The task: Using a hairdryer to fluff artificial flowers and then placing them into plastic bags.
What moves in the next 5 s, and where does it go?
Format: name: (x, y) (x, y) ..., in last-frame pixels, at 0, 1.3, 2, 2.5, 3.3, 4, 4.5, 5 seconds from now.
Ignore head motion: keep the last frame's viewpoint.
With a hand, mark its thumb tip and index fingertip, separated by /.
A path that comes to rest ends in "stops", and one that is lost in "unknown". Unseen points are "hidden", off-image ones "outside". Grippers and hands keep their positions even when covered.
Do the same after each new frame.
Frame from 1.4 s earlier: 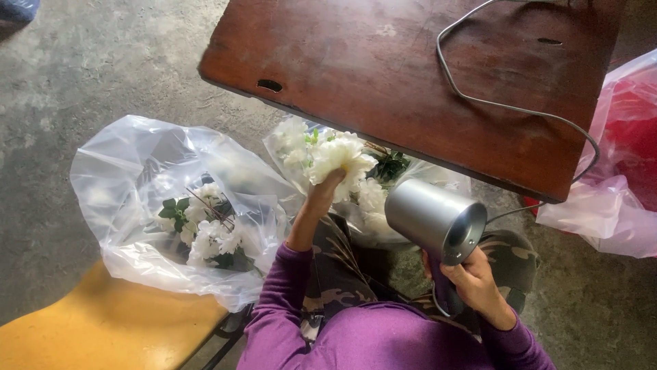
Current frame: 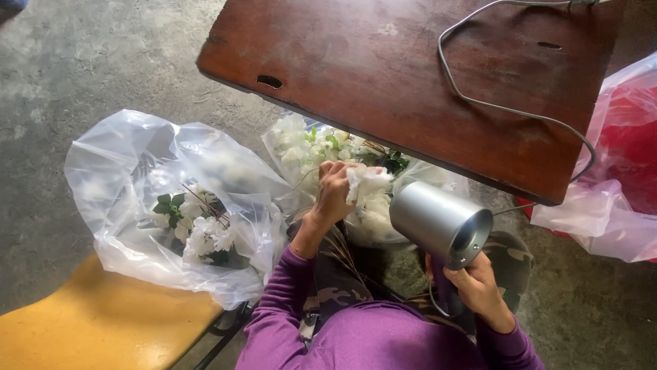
silver hairdryer with purple handle: (439, 225) (439, 222) (439, 224) (442, 224) (434, 224) (437, 221) (431, 223) (423, 227)
white artificial peony: (366, 183) (364, 182) (359, 184) (339, 173) (338, 179) (347, 175) (346, 166) (335, 163)
left hand: (372, 187)/(375, 171) (363, 195)/(365, 159) (373, 201)/(361, 163) (314, 168)/(344, 170) (325, 168)/(356, 165) (367, 189)/(351, 164) (345, 183)/(336, 174) (331, 179)/(337, 173)
right hand: (447, 263)/(430, 269) (445, 259)/(432, 267) (448, 263)/(430, 273) (453, 268)/(429, 260) (445, 264)/(425, 262) (447, 261)/(427, 259) (440, 261)/(423, 267) (434, 262)/(420, 271)

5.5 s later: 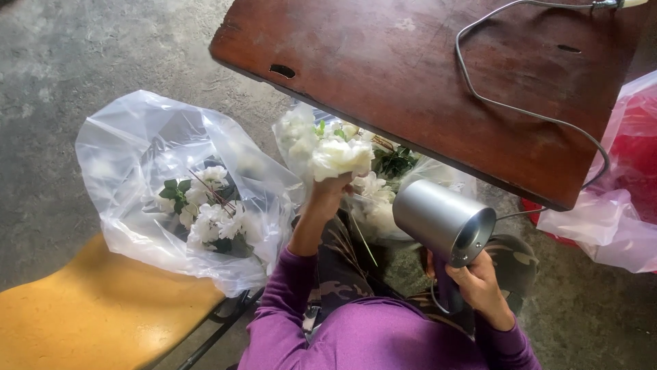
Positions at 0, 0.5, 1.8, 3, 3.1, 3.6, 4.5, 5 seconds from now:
silver hairdryer with purple handle: (443, 222) (461, 224) (450, 231) (450, 230) (440, 233) (461, 209) (523, 223) (511, 211)
white artificial peony: (342, 158) (356, 172) (322, 185) (345, 184) (323, 181) (173, 197) (191, 190) (191, 190)
left hand: (352, 176)/(349, 171) (342, 191)/(355, 156) (323, 175)/(339, 174) (335, 192)/(338, 162) (330, 180)/(326, 170) (164, 192)/(164, 198) (388, 141)/(388, 145) (378, 146)/(373, 146)
right hand: (449, 260)/(430, 264) (463, 267)/(442, 254) (459, 273)/(437, 265) (452, 272)/(446, 268) (445, 273)/(430, 268) (458, 248)/(441, 249) (513, 260)/(494, 255) (505, 245)/(490, 241)

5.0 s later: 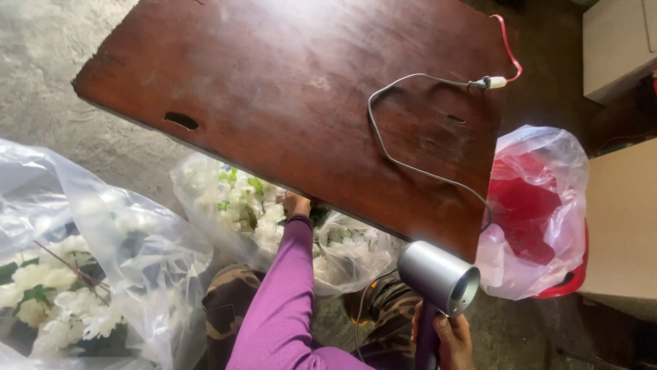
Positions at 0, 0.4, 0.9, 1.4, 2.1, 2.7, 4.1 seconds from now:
silver hairdryer with purple handle: (437, 277) (438, 287) (432, 300) (430, 296) (425, 281) (422, 288) (407, 312)
white artificial blossom branch: hidden (264, 189) (248, 201) (190, 207) (232, 187) (310, 185) (338, 194)
left hand: (300, 194)/(295, 194) (286, 201)/(283, 197) (271, 218)/(270, 214) (239, 226)/(221, 213) (259, 234)/(256, 230) (313, 238)/(303, 221) (315, 244)/(308, 230)
right hand: (437, 317)/(421, 308) (435, 331)/(416, 318) (428, 344)/(408, 332) (426, 337)/(406, 329) (418, 322)/(405, 323) (421, 331)/(402, 322) (416, 363)/(393, 347)

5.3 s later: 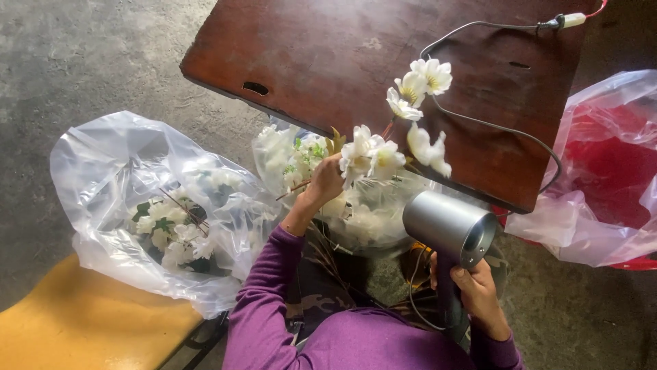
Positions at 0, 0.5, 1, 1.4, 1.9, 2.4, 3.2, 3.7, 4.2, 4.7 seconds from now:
silver hairdryer with purple handle: (450, 228) (457, 227) (492, 221) (483, 222) (461, 228) (496, 212) (442, 237) (440, 238) (477, 231) (520, 222)
white artificial blossom branch: (390, 139) (398, 145) (394, 144) (382, 156) (380, 169) (400, 189) (401, 168) (402, 155) (402, 162) (402, 165)
left hand: (357, 170)/(354, 167) (368, 180)/(364, 169) (355, 183)/(353, 168) (346, 184)/(341, 167) (339, 187)/(332, 168) (355, 194)/(367, 189) (368, 195)/(355, 165) (355, 170)/(364, 195) (369, 186)/(363, 199) (370, 182)/(366, 188)
right hand: (456, 267)/(432, 263) (463, 269)/(438, 261) (486, 259)/(459, 252) (484, 263)/(453, 254) (467, 268)/(440, 259) (486, 249)/(470, 237) (451, 277)/(425, 268) (449, 278)/(426, 270) (475, 271)/(447, 263) (505, 265)/(473, 253)

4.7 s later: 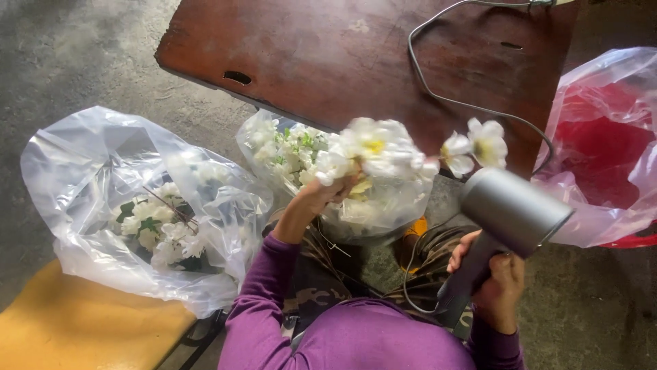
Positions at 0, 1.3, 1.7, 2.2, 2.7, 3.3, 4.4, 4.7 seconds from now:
silver hairdryer with purple handle: (513, 211) (475, 187) (523, 187) (504, 183) (502, 196) (545, 213) (458, 202) (452, 210)
white artificial blossom branch: (392, 154) (364, 180) (361, 163) (382, 224) (415, 272) (398, 168) (372, 160) (382, 152)
left hand: (360, 174)/(356, 180) (333, 195)/(339, 188) (340, 215)/(333, 216) (381, 265)/(370, 266) (403, 281)/(412, 276) (361, 184)/(374, 176) (338, 164)/(345, 154) (339, 162)/(348, 155)
right hand: (499, 256)/(465, 243) (472, 223)/(464, 205) (466, 218)/(475, 196) (461, 222)/(465, 195) (462, 235)/(441, 224) (480, 251)/(489, 234) (467, 231)/(426, 246) (461, 240)/(427, 250)

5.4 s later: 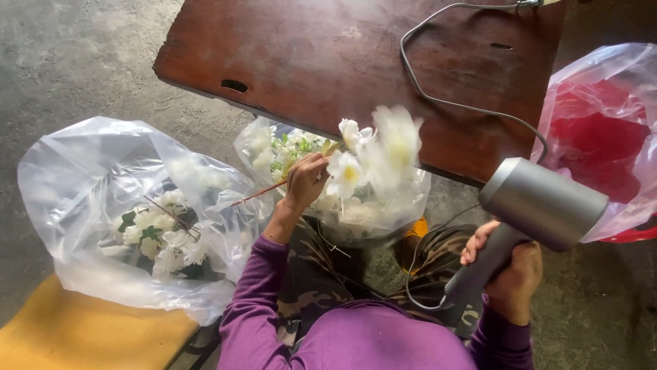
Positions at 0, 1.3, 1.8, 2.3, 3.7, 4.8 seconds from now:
silver hairdryer with purple handle: (540, 206) (489, 216) (491, 215) (492, 213) (464, 220) (500, 215)
white artificial blossom branch: (368, 154) (375, 164) (369, 153) (366, 137) (355, 152) (362, 116)
left hand: (333, 166)/(337, 162) (335, 163)/(336, 159) (327, 158)/(333, 156) (327, 173)/(332, 177) (345, 168)/(355, 146) (353, 186)/(321, 197)
right hand: (515, 243)/(483, 239) (492, 255)/(462, 249) (494, 251)/(463, 247) (492, 251)/(460, 246) (470, 262)/(446, 254) (496, 258)/(464, 248)

